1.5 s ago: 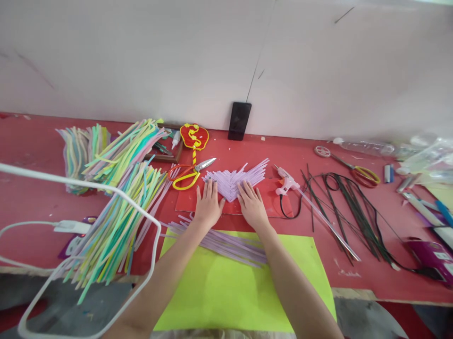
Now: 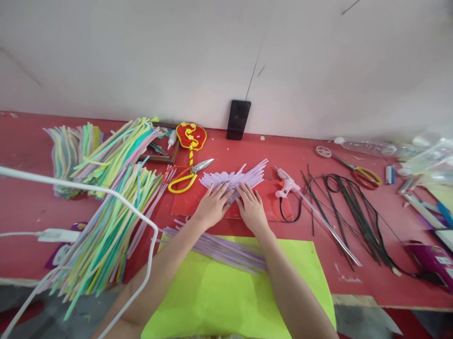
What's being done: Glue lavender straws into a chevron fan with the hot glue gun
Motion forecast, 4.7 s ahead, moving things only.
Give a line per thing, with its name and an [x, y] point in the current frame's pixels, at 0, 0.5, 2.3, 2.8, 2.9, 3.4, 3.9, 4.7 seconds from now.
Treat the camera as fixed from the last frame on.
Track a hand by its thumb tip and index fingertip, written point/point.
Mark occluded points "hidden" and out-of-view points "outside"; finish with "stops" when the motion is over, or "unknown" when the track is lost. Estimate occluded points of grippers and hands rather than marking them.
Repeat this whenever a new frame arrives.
pink hot glue gun: [287, 183] [287, 183] [299, 171] [286, 174] [288, 174] [285, 177] [284, 177] [255, 177]
right hand: [239, 199]/[235, 187] [240, 198]/[241, 184] [292, 185]/[295, 181] [280, 184]/[288, 183] [284, 184]/[289, 183] [283, 187]/[286, 187] [283, 187]/[286, 186] [258, 188]/[259, 187]

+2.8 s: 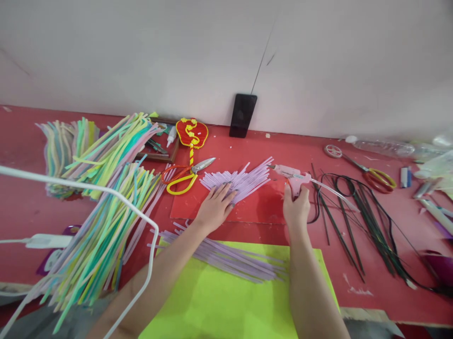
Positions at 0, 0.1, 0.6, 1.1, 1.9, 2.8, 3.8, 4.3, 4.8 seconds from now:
pink hot glue gun: [294, 176] [296, 176] [292, 179] [292, 179] [261, 179] [258, 179] stops
left hand: [231, 204]/[236, 192] [231, 204]/[236, 192] [231, 206]/[236, 194] [232, 206]/[237, 192] [231, 206]/[239, 194] [231, 206]/[240, 196] [231, 209]/[232, 204] stops
right hand: [287, 187]/[295, 185] [291, 187]/[296, 186] [290, 190]/[293, 190] [290, 190]/[293, 188] [264, 191]/[264, 190] [262, 190]/[262, 188] stops

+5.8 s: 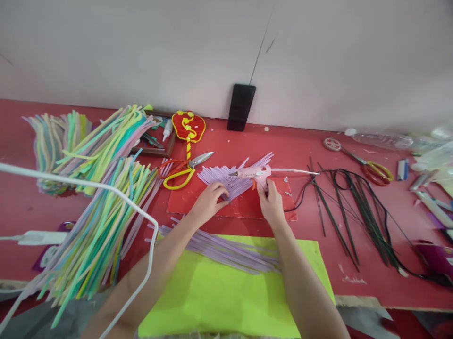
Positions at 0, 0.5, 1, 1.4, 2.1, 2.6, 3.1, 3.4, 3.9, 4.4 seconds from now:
pink hot glue gun: [255, 173] [264, 183] [258, 186] stops
right hand: [260, 185]/[261, 181] [261, 196]/[273, 187] [258, 200]/[267, 189] [257, 200]/[266, 189] [260, 199]/[268, 189] [257, 200]/[265, 189] [258, 199]/[264, 188] stops

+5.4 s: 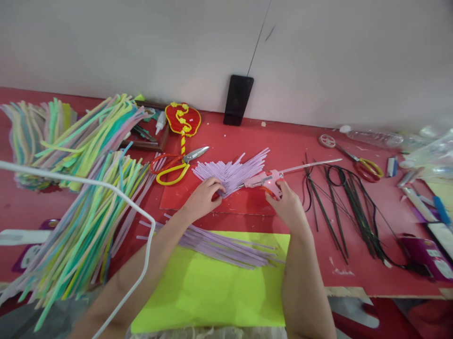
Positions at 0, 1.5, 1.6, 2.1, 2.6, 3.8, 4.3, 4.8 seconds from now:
pink hot glue gun: [265, 180] [274, 178] [274, 178] [276, 177] [278, 177] [274, 191] stops
right hand: [266, 192]/[271, 185] [273, 190]/[279, 183] [274, 190]/[280, 184] [275, 190]/[282, 183] [278, 190]/[284, 184] [269, 187]/[268, 187] [233, 194]/[230, 190] [233, 193]/[228, 191]

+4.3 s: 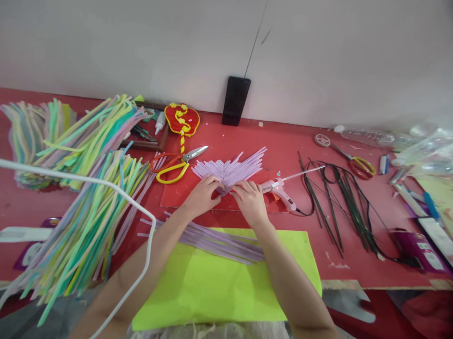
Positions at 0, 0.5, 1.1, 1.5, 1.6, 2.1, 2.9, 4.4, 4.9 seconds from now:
right hand: [232, 192]/[229, 188] [232, 191]/[227, 189] [232, 191]/[227, 188] [234, 198]/[230, 192] [233, 202]/[228, 195] [246, 178]/[244, 177] [245, 179]/[241, 179] [256, 167]/[251, 167] [253, 174]/[248, 173]

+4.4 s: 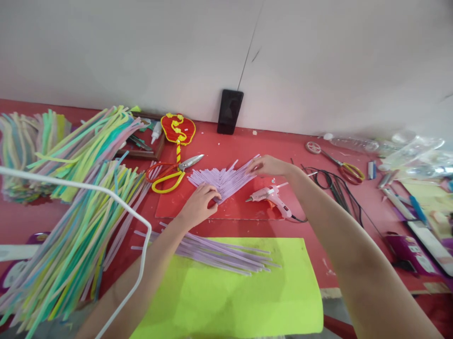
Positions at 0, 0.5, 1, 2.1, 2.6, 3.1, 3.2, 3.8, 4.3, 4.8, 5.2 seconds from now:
right hand: [251, 175]/[246, 175] [248, 182]/[244, 181] [249, 182]/[245, 181] [241, 187]/[248, 182] [242, 188]/[248, 182] [240, 187]/[247, 182] [240, 187]/[248, 182] [240, 189]/[247, 182] [239, 192]/[246, 181] [236, 193]/[238, 186] [234, 185]/[240, 183]

